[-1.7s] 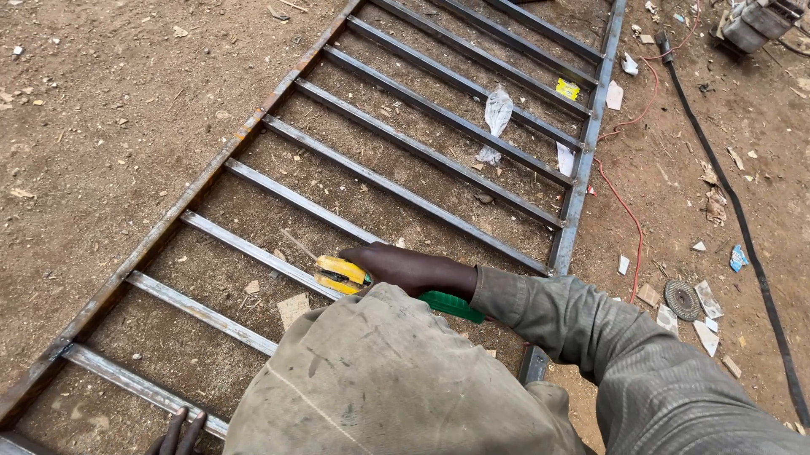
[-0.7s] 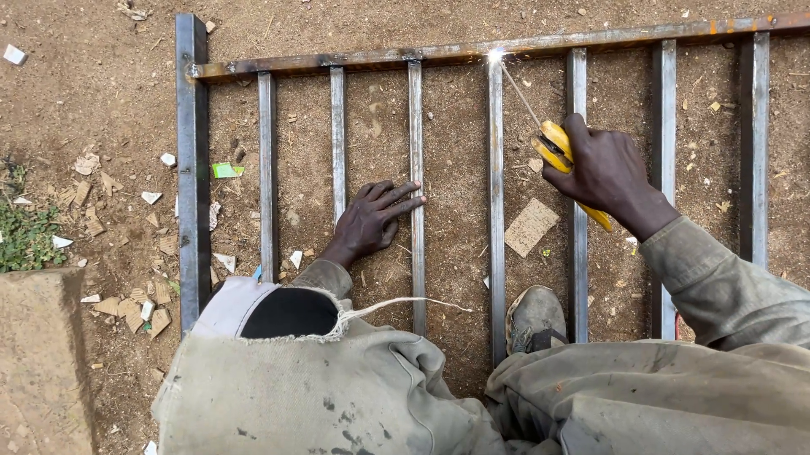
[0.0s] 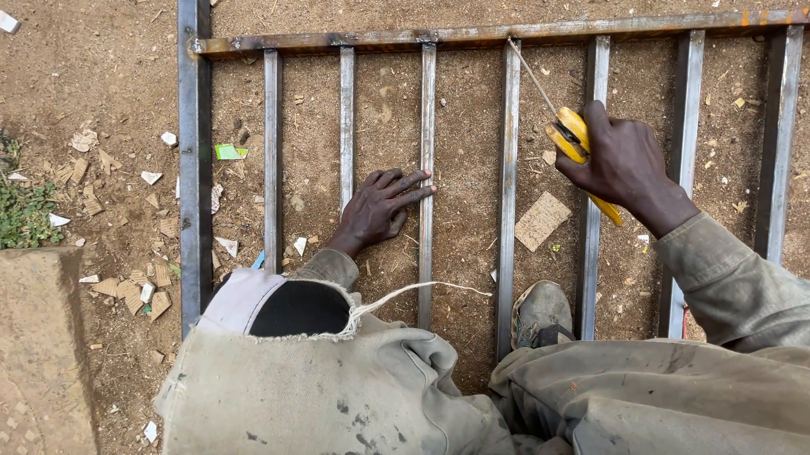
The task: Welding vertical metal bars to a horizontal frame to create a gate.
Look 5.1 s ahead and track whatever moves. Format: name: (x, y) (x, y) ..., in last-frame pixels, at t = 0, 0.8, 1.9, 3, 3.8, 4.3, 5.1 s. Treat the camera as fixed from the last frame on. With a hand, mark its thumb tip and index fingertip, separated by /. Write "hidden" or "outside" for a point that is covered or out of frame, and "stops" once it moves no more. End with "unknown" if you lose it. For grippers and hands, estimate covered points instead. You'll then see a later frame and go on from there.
left hand: (405, 209)/(433, 185) (404, 209)/(434, 186) (413, 206)/(433, 186) (486, 203)/(511, 183) stops

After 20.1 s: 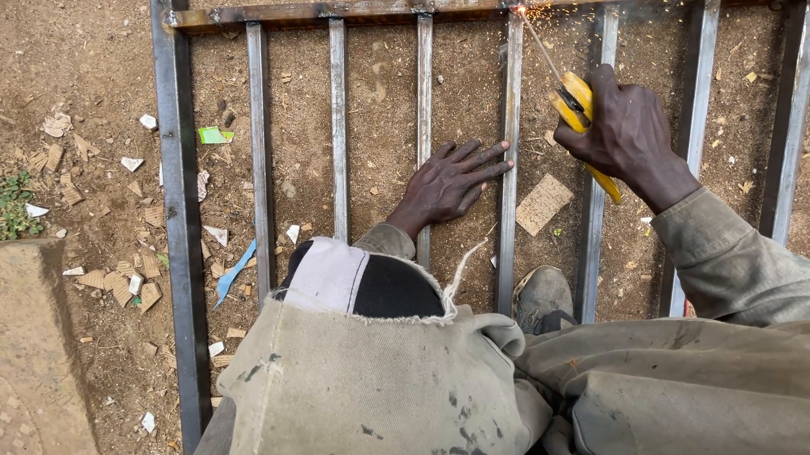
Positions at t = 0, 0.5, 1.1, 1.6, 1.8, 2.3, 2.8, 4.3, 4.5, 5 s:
yellow and green electrode holder with welding rod: (576, 106) (575, 105) (677, 123) (687, 127) (725, 130) outside outside outside (777, 105) (712, 122)
left hand: (484, 188)/(511, 162) (483, 187)/(512, 162) (488, 190)/(513, 163) (490, 186)/(520, 166) (492, 185)/(522, 165) (489, 198)/(516, 166) (468, 223)/(494, 201) (663, 271)/(631, 291) (756, 273)/(718, 285) (610, 220)/(592, 203)
right hand: (564, 121)/(594, 93) (561, 119)/(591, 93) (647, 69)/(684, 75) (651, 100)/(692, 96) (677, 109)/(710, 112) outside outside outside (757, 131)/(789, 92) (689, 138)/(719, 108)

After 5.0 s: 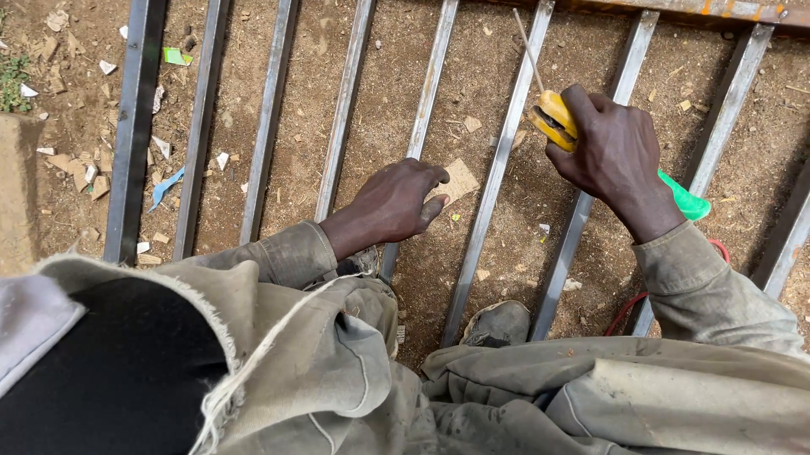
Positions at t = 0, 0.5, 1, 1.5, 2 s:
left hand: (442, 198)/(442, 183) (418, 209)/(423, 146) (473, 228)/(496, 171) (482, 224)/(513, 139) (478, 223)/(510, 139)

